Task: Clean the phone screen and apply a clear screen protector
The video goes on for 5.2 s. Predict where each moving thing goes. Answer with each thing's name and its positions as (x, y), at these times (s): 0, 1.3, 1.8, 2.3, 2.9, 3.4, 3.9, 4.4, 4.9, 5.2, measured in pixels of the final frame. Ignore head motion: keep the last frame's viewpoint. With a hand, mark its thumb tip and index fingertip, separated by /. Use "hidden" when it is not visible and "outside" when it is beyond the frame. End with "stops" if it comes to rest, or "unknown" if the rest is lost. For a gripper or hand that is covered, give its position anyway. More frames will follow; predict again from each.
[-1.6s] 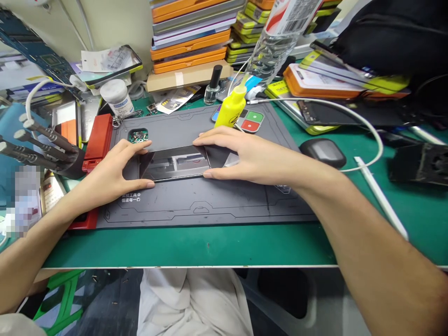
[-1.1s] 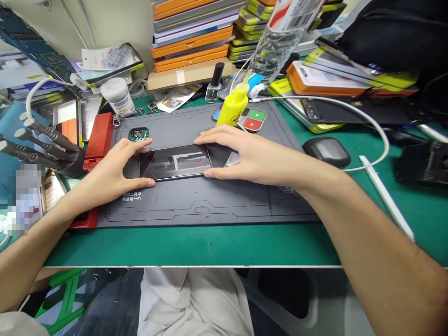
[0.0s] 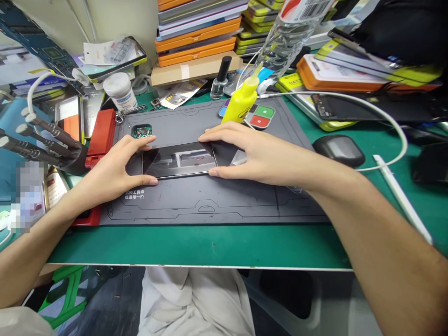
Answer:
white cleaning wipe: (239, 158) (241, 166) (241, 167) (205, 172) (192, 170) (182, 169) (213, 173) (222, 172) (242, 163) (208, 175)
left hand: (161, 177)/(156, 138) (162, 183)/(161, 141) (163, 182)/(162, 141) (164, 183)/(163, 143) (164, 183)/(165, 143) (165, 182)/(163, 142) (165, 183)/(165, 143) (164, 182)/(164, 143) stops
right hand: (204, 175)/(190, 146) (246, 169)/(228, 158) (241, 164)/(234, 170) (210, 166)/(202, 172) (196, 162)/(185, 171) (187, 161)/(172, 170) (223, 166)/(198, 170) (231, 163)/(208, 168) (240, 148)/(219, 142) (219, 172)/(203, 171)

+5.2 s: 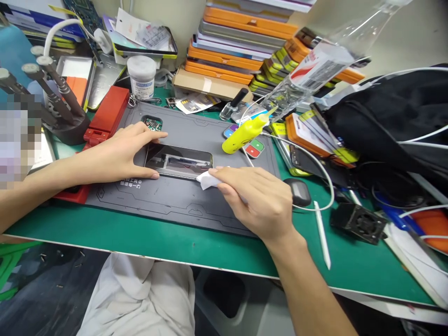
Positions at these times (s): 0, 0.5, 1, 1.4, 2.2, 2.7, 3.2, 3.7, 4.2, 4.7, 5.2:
white cleaning wipe: (208, 180) (203, 171) (200, 171) (198, 161) (192, 170) (189, 163) (165, 152) (180, 155) (195, 173) (181, 179) (173, 177)
left hand: (164, 174)/(167, 135) (164, 174)/(169, 136) (165, 174)/(169, 136) (165, 174)/(169, 135) (164, 176)/(169, 137) (167, 176)/(169, 136) (164, 174)/(169, 136) (163, 176)/(169, 137) (165, 175)/(170, 136) (162, 139)/(169, 135) (162, 138)/(167, 133)
right hand: (217, 180)/(204, 175) (215, 175)/(200, 166) (208, 178)/(200, 167) (207, 167)/(197, 158) (201, 172)/(190, 165) (198, 168)/(186, 159) (171, 162)/(164, 152) (184, 166)/(172, 153) (208, 187)/(193, 166) (194, 191)/(178, 171) (184, 187)/(169, 170)

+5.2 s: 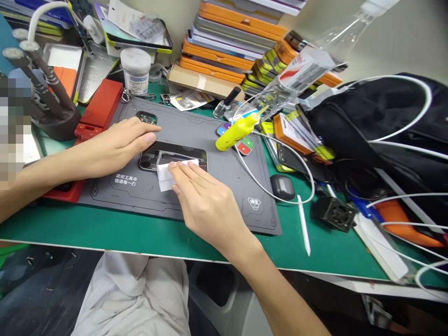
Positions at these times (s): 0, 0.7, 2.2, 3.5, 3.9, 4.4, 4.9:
white cleaning wipe: (169, 175) (190, 156) (175, 155) (257, 165) stops
left hand: (158, 135)/(162, 130) (160, 130)/(163, 135) (148, 114)/(155, 110) (152, 164)/(161, 148) (148, 164)/(162, 152) (148, 165)/(164, 155) (148, 165)/(164, 157)
right hand: (180, 185)/(164, 167) (191, 174)/(187, 147) (171, 179)/(171, 149) (196, 165)/(189, 152) (195, 172)/(190, 154) stops

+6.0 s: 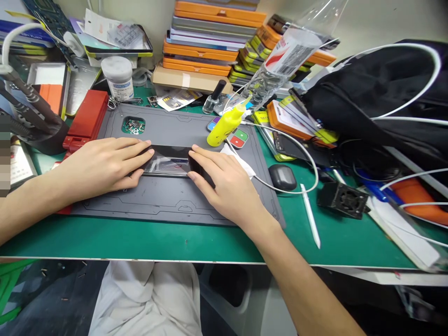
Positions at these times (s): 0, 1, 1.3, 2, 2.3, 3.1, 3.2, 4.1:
clear glass screen protector: (169, 161) (169, 161) (169, 161) (172, 150) (166, 139) (122, 72) (121, 76) (111, 66)
white cleaning wipe: (240, 161) (240, 161) (240, 161) (240, 161) (226, 161) (188, 158) (186, 150) (166, 161)
left hand: (140, 171)/(160, 159) (141, 169)/(156, 158) (141, 170)/(156, 157) (142, 149)/(151, 147) (138, 128)/(149, 141) (102, 92)/(125, 104) (101, 93)/(125, 104) (109, 98)/(123, 91)
right hand: (190, 172)/(183, 155) (190, 172)/(183, 155) (190, 171)/(184, 155) (209, 161)/(195, 141) (230, 168)/(219, 159) (182, 180)/(177, 158) (179, 173)/(176, 152) (158, 194)/(157, 160)

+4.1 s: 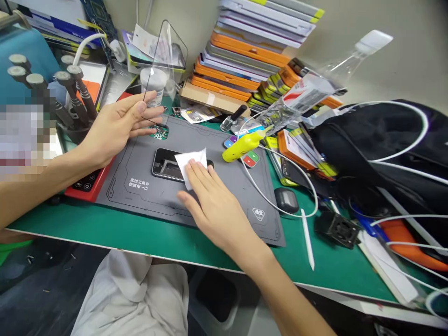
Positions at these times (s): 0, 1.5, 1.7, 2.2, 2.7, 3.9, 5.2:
clear glass screen protector: (158, 75) (158, 76) (157, 72) (169, 91) (190, 154) (184, 164) (184, 163)
white cleaning wipe: (192, 166) (185, 172) (212, 177) (233, 186) (260, 184) stops
left hand: (150, 102)/(158, 97) (140, 90)/(149, 92) (142, 89)/(149, 89) (166, 120)/(165, 102) (175, 165)/(180, 152) (172, 175)/(172, 162) (171, 175)/(167, 159)
right hand: (174, 195)/(176, 163) (196, 196)/(173, 179) (213, 195)/(201, 176) (244, 185)/(232, 183) (239, 170)/(231, 150) (202, 181)/(204, 156) (198, 175)/(201, 154)

